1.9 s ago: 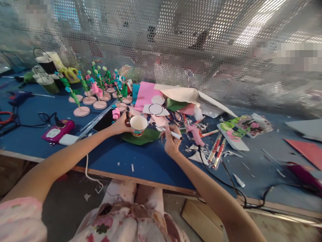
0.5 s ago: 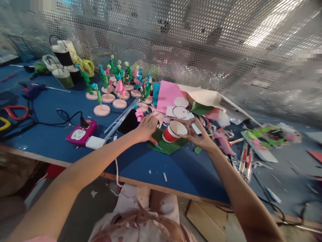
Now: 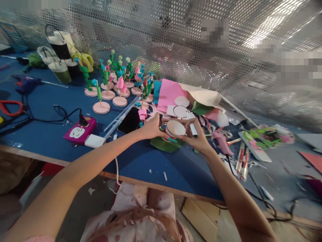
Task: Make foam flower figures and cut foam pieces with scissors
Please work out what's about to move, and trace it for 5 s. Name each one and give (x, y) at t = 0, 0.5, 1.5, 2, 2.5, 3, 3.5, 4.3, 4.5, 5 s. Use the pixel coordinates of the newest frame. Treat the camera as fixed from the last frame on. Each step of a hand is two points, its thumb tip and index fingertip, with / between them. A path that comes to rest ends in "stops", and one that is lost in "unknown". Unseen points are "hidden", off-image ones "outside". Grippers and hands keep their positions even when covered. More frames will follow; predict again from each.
red and white paper cup: (175, 130) (174, 130) (164, 130) (162, 135) (162, 137) (169, 131) (170, 130) (171, 130) stops
white marker pen: (193, 130) (195, 128) (186, 121) (184, 122) (185, 123) (191, 128) (194, 133) (190, 150) (186, 152) (176, 151)
left hand: (170, 140)/(162, 122) (171, 139)/(160, 121) (169, 137)/(158, 121) (167, 136)/(152, 126) (164, 137)/(154, 127) (170, 141)/(158, 124) (169, 138)/(159, 124) stops
right hand: (176, 136)/(187, 130) (180, 135)/(191, 125) (183, 112)/(182, 123) (181, 116)/(179, 123) (179, 119)/(181, 127) (182, 124)/(185, 130) (184, 128)/(187, 135) (181, 144)/(186, 153) (177, 147)/(183, 155) (170, 148)/(171, 154)

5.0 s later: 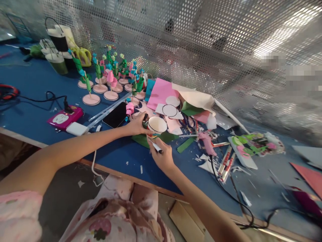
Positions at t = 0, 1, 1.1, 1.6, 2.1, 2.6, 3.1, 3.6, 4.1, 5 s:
white marker pen: (155, 146) (171, 113) (165, 110) (153, 110) (159, 110) (173, 121) (175, 133) (169, 144) (159, 149) (145, 146)
right hand: (150, 142)/(150, 149) (166, 111)/(167, 117) (159, 109)/(162, 114) (147, 117)/(149, 118) (149, 116)/(156, 118) (164, 120)/(167, 124) (167, 130)/(169, 135) (163, 141)/(166, 145) (155, 147)/(154, 150) (146, 147)/(142, 143)

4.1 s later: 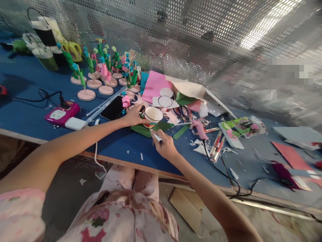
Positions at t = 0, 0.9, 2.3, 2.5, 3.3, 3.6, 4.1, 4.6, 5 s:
red and white paper cup: (152, 117) (152, 116) (152, 117) (153, 117) (153, 117) (153, 117) (154, 117) (154, 116) (147, 97)
white marker pen: (157, 137) (144, 136) (143, 103) (143, 103) (146, 101) (154, 101) (167, 108) (168, 119) (175, 119)
black marker cap: (142, 110) (143, 111) (143, 112) (143, 112) (142, 112) (142, 111) (141, 110) (141, 110) (130, 94)
left hand: (150, 124)/(144, 113) (151, 125)/(144, 114) (151, 125)/(147, 110) (151, 125)/(147, 110) (151, 124)/(148, 110) (150, 124)/(147, 110) (149, 124)/(144, 113) (149, 123)/(143, 112) (146, 103)/(136, 95)
right hand: (153, 136)/(152, 139) (144, 137)/(140, 134) (143, 112)/(141, 111) (141, 113)/(137, 112) (142, 110)/(148, 106) (145, 107)/(154, 106) (156, 106)/(162, 113) (165, 116)/(167, 122) (178, 112)/(176, 123)

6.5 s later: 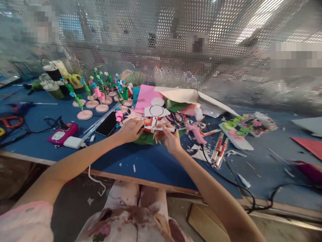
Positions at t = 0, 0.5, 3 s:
white marker pen: (161, 128) (157, 136) hidden
dark green foam sheet: (146, 138) (146, 138) (152, 91)
left hand: (140, 128)/(141, 127) (143, 136)/(143, 137) (149, 101)/(148, 88)
right hand: (164, 126)/(158, 128) (158, 134)/(153, 138) (168, 112)/(168, 117)

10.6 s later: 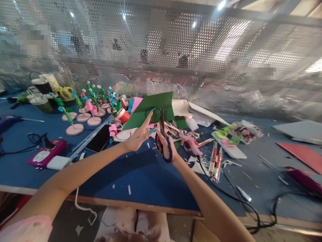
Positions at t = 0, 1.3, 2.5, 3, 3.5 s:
left hand: (151, 132)/(154, 111) (152, 135)/(154, 113) (153, 137)/(155, 114) (151, 132)/(154, 112) (147, 121)/(148, 116)

